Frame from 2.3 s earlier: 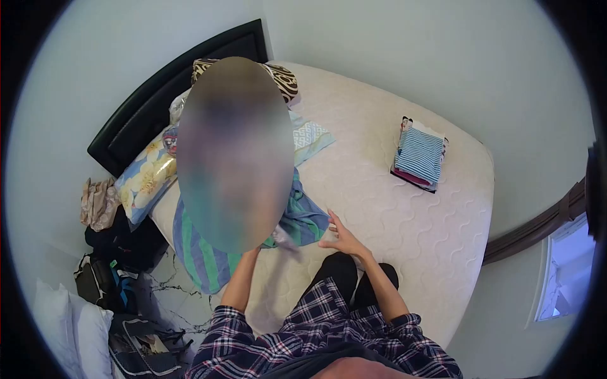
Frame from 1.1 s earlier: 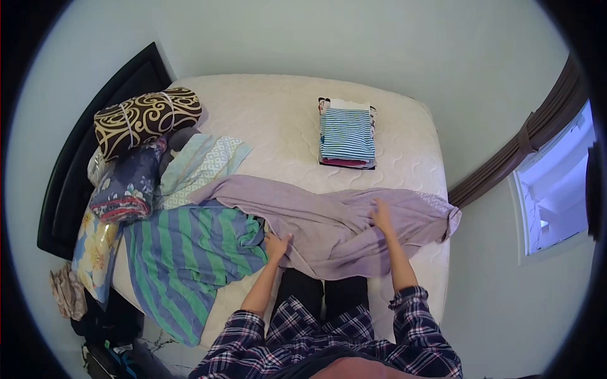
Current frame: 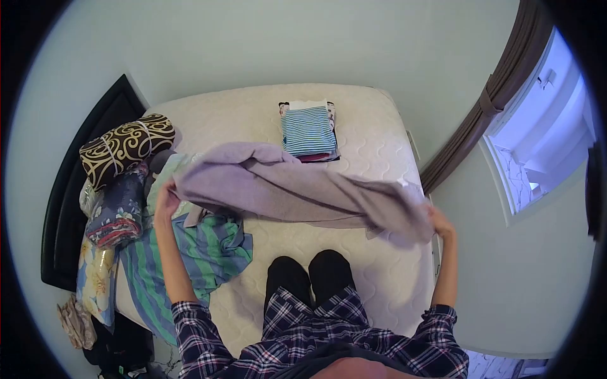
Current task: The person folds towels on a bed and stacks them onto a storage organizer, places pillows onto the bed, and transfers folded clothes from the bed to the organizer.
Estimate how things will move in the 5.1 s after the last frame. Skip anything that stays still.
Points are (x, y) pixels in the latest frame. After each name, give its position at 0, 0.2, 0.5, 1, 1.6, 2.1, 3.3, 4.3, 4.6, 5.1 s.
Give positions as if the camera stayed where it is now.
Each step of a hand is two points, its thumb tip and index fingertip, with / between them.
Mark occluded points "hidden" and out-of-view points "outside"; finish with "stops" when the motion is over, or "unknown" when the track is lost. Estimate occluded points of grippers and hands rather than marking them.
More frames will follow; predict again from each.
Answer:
lilac towel: (294, 189) (301, 203) (297, 198) (295, 195) (343, 158) (326, 139) (310, 183) (297, 185) (296, 185) (293, 188)
left hand: (172, 184)/(177, 176) (195, 224)/(201, 223) (215, 247)/(217, 242) (189, 209)/(198, 209) (216, 127)/(220, 132) (127, 70)/(136, 67) (158, 174)/(152, 170) (198, 206)/(197, 197) (187, 220)/(185, 214) (191, 219)/(189, 214)
right hand: (425, 216)/(419, 211) (390, 233)/(395, 226) (331, 201)/(339, 187) (354, 169)/(352, 169) (489, 95)/(478, 96) (539, 104)/(529, 97) (451, 183)/(451, 178) (373, 206)/(370, 197) (375, 216)/(370, 208) (316, 194)/(318, 185)

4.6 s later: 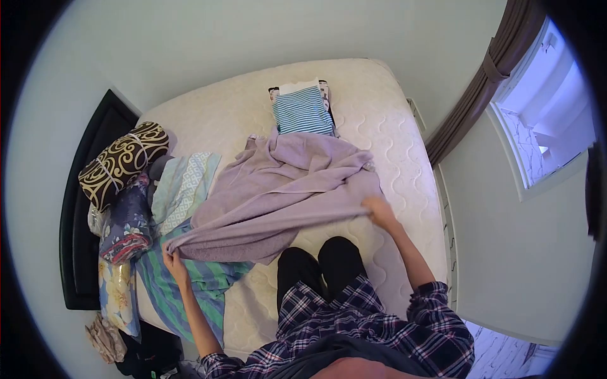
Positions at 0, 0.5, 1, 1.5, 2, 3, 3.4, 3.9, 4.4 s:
lilac towel: (283, 194) (280, 196) (288, 191) (288, 192) (279, 172) (244, 65) (233, 90) (303, 219) (306, 191)
left hand: (176, 247)/(174, 241) (178, 255)/(175, 250) (166, 235)/(163, 231) (168, 237)/(165, 233) (145, 203)/(148, 199) (53, 95)/(45, 92) (61, 191)/(60, 187) (160, 274)/(156, 270) (208, 186)/(198, 179)
right hand: (372, 216)/(366, 208) (307, 189)/(310, 179) (382, 163)/(377, 159) (367, 227)/(362, 218) (450, 131)/(451, 122) (530, 37)/(532, 22) (554, 82)/(552, 70) (471, 213)/(469, 209) (404, 145)/(409, 133)

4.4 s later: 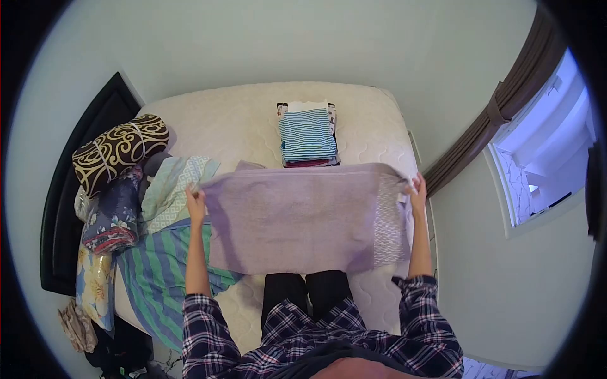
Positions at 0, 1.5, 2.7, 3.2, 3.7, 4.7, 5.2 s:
lilac towel: (305, 218) (310, 206) (318, 194) (319, 191) (320, 217) (321, 216) (294, 215)
left hand: (203, 197)/(193, 187) (154, 160)/(155, 159) (237, 194)/(234, 188) (240, 209)/(238, 200) (216, 189)/(214, 181) (263, 235)/(257, 218) (306, 223)/(300, 215)
right hand: (409, 188)/(416, 177) (465, 167)/(467, 166) (391, 195)/(397, 184) (400, 209)/(400, 195) (424, 178)/(425, 169) (407, 208)/(414, 203) (317, 221)/(323, 205)

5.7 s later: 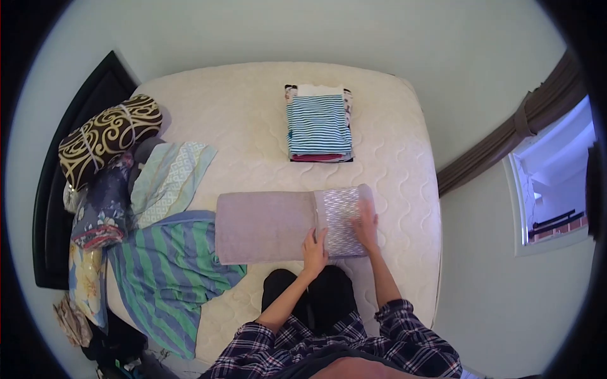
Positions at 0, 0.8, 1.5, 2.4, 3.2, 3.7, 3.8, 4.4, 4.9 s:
lilac towel: (296, 226) (264, 225) (245, 229) (274, 172) (309, 113) (315, 101) (316, 100) (280, 97) (280, 97)
left hand: (325, 250)/(325, 230) (243, 216)/(252, 215) (236, 256)/(218, 261) (250, 185)/(250, 181) (293, 123)/(278, 123) (319, 107)/(314, 93) (321, 104)/(315, 90) (320, 109)/(314, 94) (244, 236)/(229, 217)
right hand: (355, 218)/(366, 203) (246, 240)/(257, 215) (243, 201)/(248, 186) (310, 167)/(313, 153) (340, 122)/(344, 120) (323, 108)/(332, 97) (325, 105)/(333, 95) (325, 104)/(334, 96) (305, 159)/(311, 141)

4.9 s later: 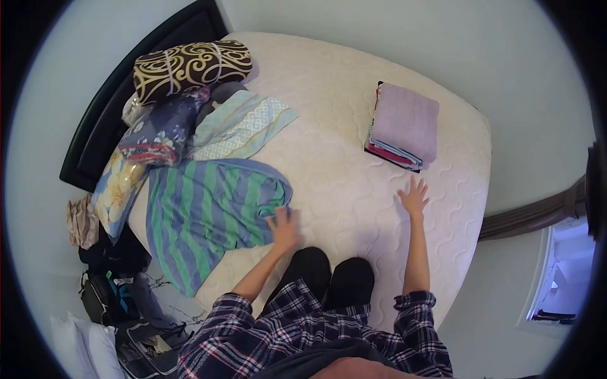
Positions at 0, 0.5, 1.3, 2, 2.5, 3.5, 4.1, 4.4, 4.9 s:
green and blue striped towel: (211, 210) (189, 209) (270, 236) (282, 227) (292, 217) (346, 218) (353, 208) (341, 203) (396, 177)
left hand: (301, 234)/(295, 210) (225, 230)/(221, 219) (307, 216)/(298, 185) (238, 254)/(241, 261) (211, 184)/(224, 182) (238, 210)/(233, 204) (302, 206)/(297, 202) (263, 131)/(271, 138) (122, 24)/(139, 19)
right hand: (397, 192)/(412, 176) (286, 250)/(289, 226) (466, 262)/(481, 245) (325, 210)/(332, 194) (367, 184)/(365, 186) (527, 242)/(519, 234) (416, 221)/(425, 228) (461, 223)/(457, 234) unknown

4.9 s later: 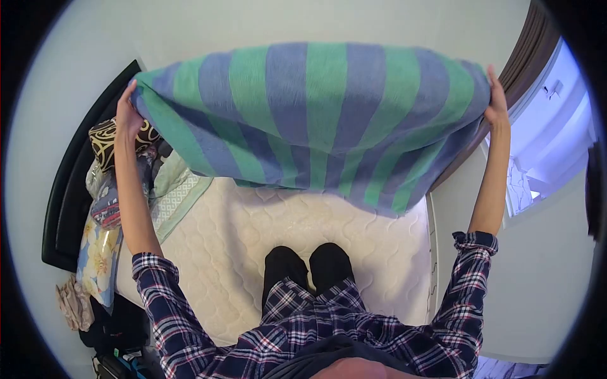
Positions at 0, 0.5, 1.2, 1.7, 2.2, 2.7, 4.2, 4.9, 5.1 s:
green and blue striped towel: (313, 123) (303, 170) (314, 182) (318, 82) (299, 191) (304, 212) (316, 185) (307, 162) (310, 249)
left hand: (136, 83)/(146, 81) (154, 141)/(168, 140) (183, 144)/(178, 136) (131, 50)/(123, 46) (152, 207)/(154, 206) (204, 238)/(200, 242) (139, 107)/(143, 105) (107, 168)/(110, 164) (150, 122)/(160, 124)
right hand: (484, 68)/(470, 70) (464, 120)/(457, 122) (462, 129)/(458, 129) (543, 94)/(540, 90) (467, 195)/(467, 186) (385, 257)/(387, 263) (496, 112)/(498, 111) (527, 197)/(531, 192) (487, 160)/(481, 149)

